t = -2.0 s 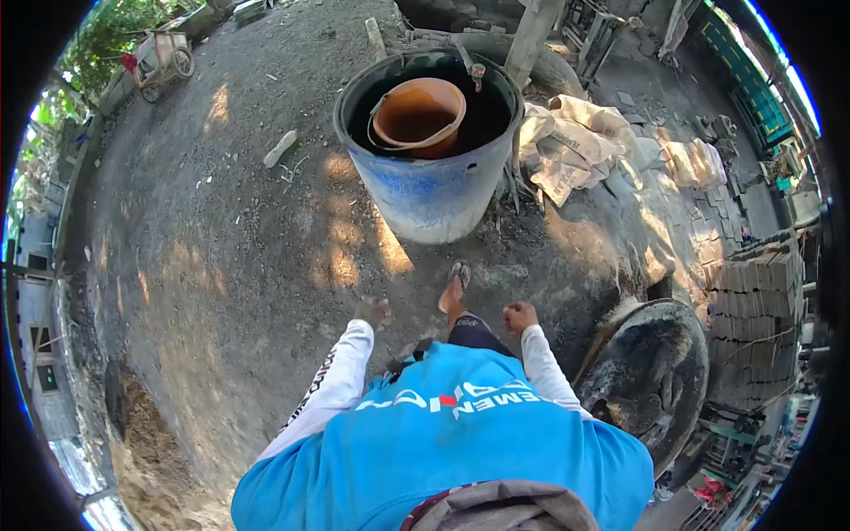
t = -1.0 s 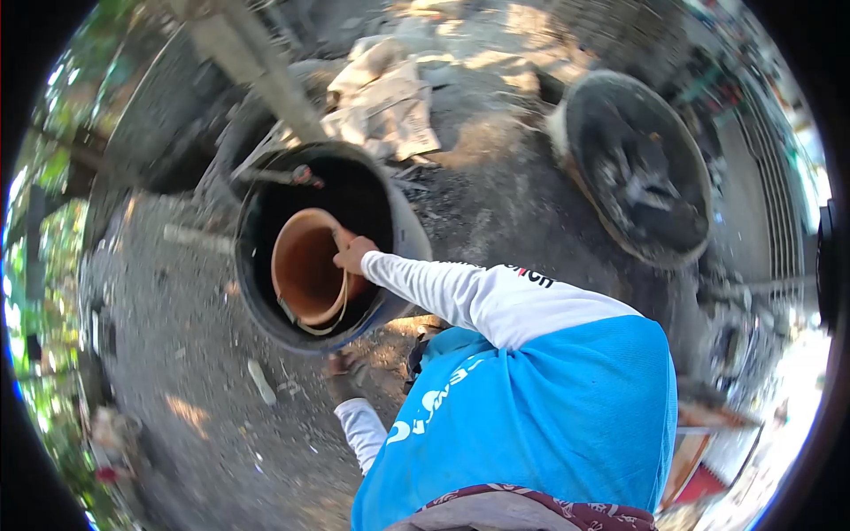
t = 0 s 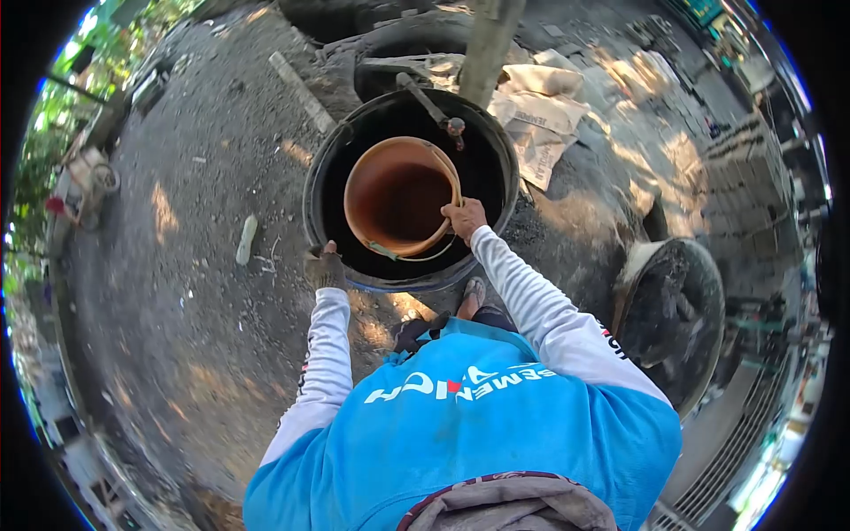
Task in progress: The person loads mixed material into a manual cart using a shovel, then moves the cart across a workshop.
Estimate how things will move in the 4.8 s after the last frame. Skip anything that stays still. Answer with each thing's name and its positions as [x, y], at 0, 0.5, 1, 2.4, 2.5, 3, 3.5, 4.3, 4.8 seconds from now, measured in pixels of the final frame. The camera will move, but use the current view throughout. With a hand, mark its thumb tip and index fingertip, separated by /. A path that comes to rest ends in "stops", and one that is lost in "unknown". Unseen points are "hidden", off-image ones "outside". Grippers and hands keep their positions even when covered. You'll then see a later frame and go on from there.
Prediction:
orange plastic bucket: [401, 196] [413, 191] [385, 215] [670, 338] [676, 359] [683, 406] [687, 390] [665, 395] [668, 399]
left hand: [333, 242]/[322, 247] [327, 242]/[320, 259] [328, 243]/[318, 259] [399, 297]/[397, 307] [444, 300]/[440, 311] [581, 281]/[572, 289] [605, 246]/[597, 254] [618, 284]/[617, 289] [649, 324]/[643, 326]
right hand: [444, 208]/[446, 210] [412, 206]/[417, 201] [392, 232]/[401, 227] [661, 370]/[658, 368] [665, 388]/[662, 387] [676, 423]/[674, 423] [687, 403]/[684, 405] [664, 407]/[657, 411] [664, 416]/[661, 418]

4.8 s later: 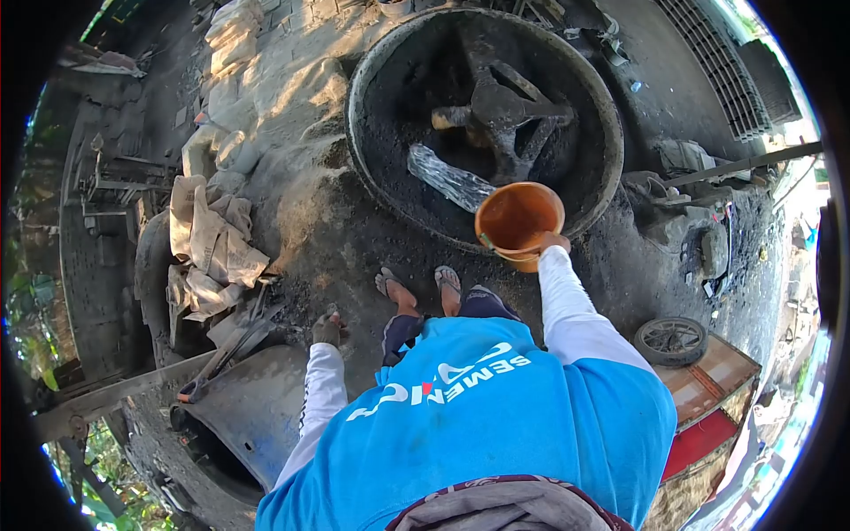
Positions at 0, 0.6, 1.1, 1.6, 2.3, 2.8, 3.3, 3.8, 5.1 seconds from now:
orange plastic bucket: [519, 224] [585, 251] [670, 199] [503, 209] [326, 343] [485, 319] [539, 392] [521, 375] [516, 393]
left hand: [334, 314]/[338, 317] [342, 363]/[347, 364] [347, 329]/[351, 332] [361, 375]/[366, 376] [337, 370]/[338, 366] [341, 372]/[348, 378] [350, 366]/[353, 368] [352, 388]/[354, 389] [369, 387]/[366, 384]
right hand: [544, 240]/[547, 240] [608, 247]/[612, 251] [648, 198]/[651, 194] [528, 207]/[536, 213] [375, 355]/[382, 349] [500, 341]/[505, 339] [540, 403]/[539, 405] [516, 393]/[518, 385] [518, 407]/[528, 402]

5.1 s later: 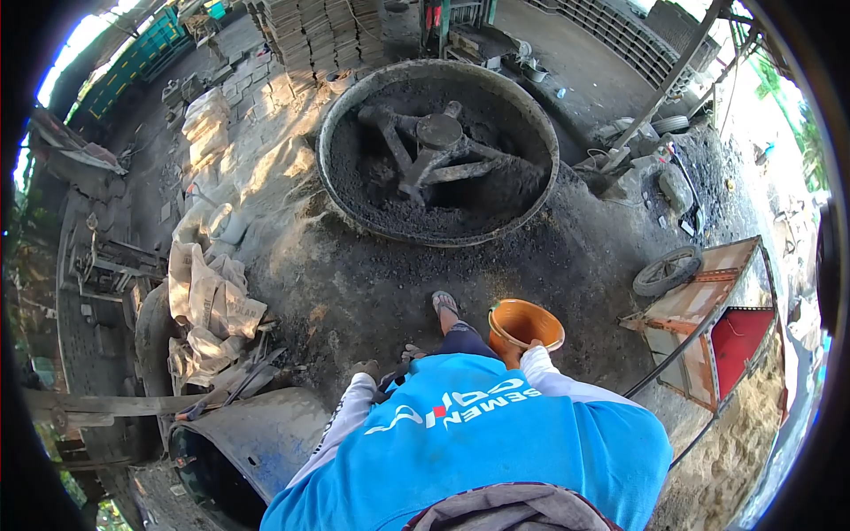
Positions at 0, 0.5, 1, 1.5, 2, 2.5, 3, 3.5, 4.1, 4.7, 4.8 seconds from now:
orange plastic bucket: [525, 331] [526, 325] [525, 325] [504, 291] [329, 288] [204, 502] [224, 510] [249, 522] [179, 494] [305, 296] [333, 271]
left hand: [375, 364]/[372, 366] [376, 367]/[369, 367] [372, 365]/[370, 369] [345, 381]/[349, 382] [334, 469]/[340, 468] outside/[296, 530] outside outside outside [289, 467]/[298, 466] [279, 429]/[288, 430]
right hand: [532, 342]/[541, 339] [535, 336]/[533, 337] [536, 334]/[534, 337] [510, 292]/[517, 293] [358, 271]/[364, 265] [193, 469]/[195, 466] [240, 510]/[235, 507] [231, 509]/[230, 500] [180, 469]/[186, 467] [339, 295]/[346, 299] [368, 270]/[374, 274]

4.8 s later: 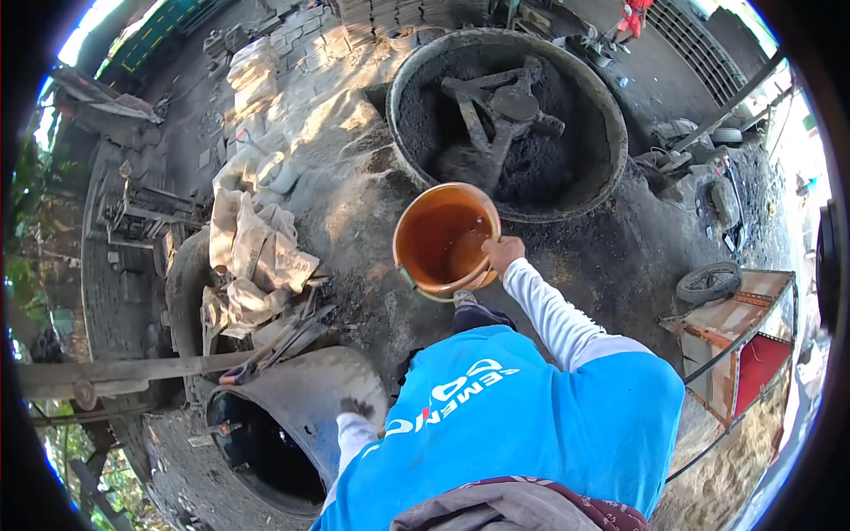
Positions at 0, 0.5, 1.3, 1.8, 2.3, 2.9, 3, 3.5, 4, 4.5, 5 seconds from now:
orange plastic bucket: [446, 240] [521, 190] [561, 334] [560, 335] [570, 292] [559, 284] [558, 285] [558, 282] [585, 217] [567, 291] [563, 332]
left hand: [344, 398]/[354, 398] [341, 295]/[344, 297] [358, 274]/[361, 279] [378, 294]/[374, 302] [385, 276]/[388, 282] [377, 294]/[380, 302] [379, 289]/[382, 297] [380, 285]/[382, 291] [373, 279]/[377, 286] [376, 293]/[377, 298] [395, 274]/[396, 280]
right hand: [486, 244]/[488, 249] [541, 193]/[547, 199] [563, 356]/[558, 358] [558, 360]/[554, 360] [574, 321]/[571, 324] [567, 311]/[563, 316] [565, 312]/[561, 319] [570, 301]/[566, 307] [597, 235]/[594, 240] [575, 309]/[571, 311] [563, 356]/[556, 358]

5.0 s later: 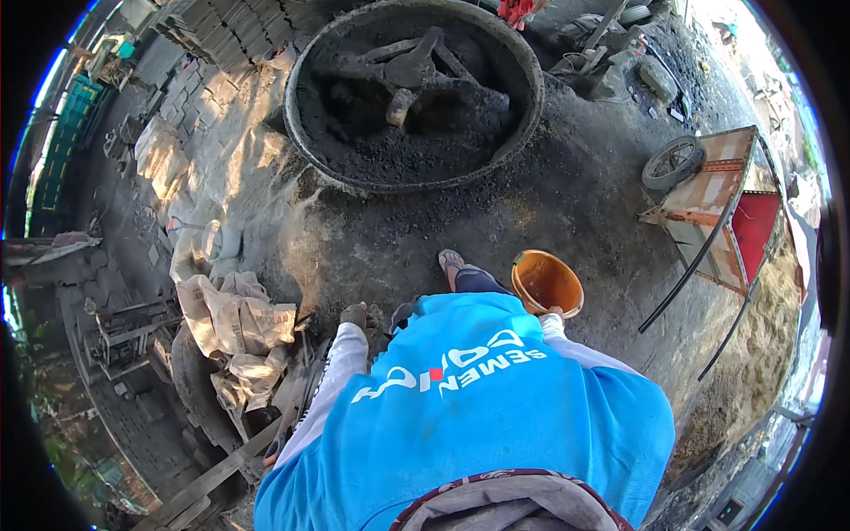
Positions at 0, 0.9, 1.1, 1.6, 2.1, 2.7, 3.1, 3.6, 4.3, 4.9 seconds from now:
orange plastic bucket: [546, 284] [522, 247] [520, 245] [520, 251] [529, 261] [534, 265] [537, 266] [537, 263] [539, 262] [511, 231]
left hand: [362, 302]/[365, 306] [364, 333]/[370, 336] [363, 333]/[369, 336] [362, 331]/[368, 333] [364, 325]/[369, 328] [369, 321]/[374, 325] [372, 318]/[376, 323] [373, 314]/[377, 319] [372, 316]/[379, 321] [370, 322]/[374, 325]
right hand: [556, 307]/[549, 310] [540, 267]/[537, 273] [539, 265]/[534, 273] [532, 278]/[534, 283] [543, 285]/[540, 290] [550, 290]/[546, 294] [554, 291]/[549, 294] [555, 288]/[552, 292] [559, 287]/[554, 291] [537, 239]/[536, 243]

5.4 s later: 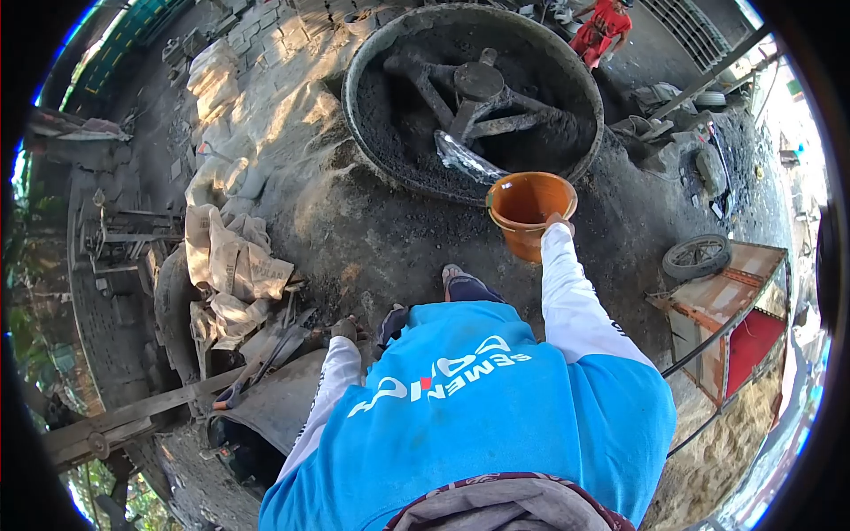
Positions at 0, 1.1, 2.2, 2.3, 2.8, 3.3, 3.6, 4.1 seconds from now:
orange plastic bucket: [530, 212] [533, 352] [517, 350] [516, 354] [509, 360] [518, 354] [525, 354] [524, 360]
left hand: [350, 315]/[356, 319] [346, 359]/[353, 363] [362, 364]/[366, 369] [362, 368]/[365, 372] [344, 382]/[350, 386] [353, 381]/[356, 384] [361, 375]/[364, 379] [360, 373]/[363, 377]
right hand: [554, 217]/[555, 225] [539, 371]/[538, 375] [529, 372]/[524, 371] [528, 375]/[523, 374] [518, 383]/[515, 381] [525, 376]/[522, 376] [531, 377]/[529, 378] [523, 384]/[521, 383]

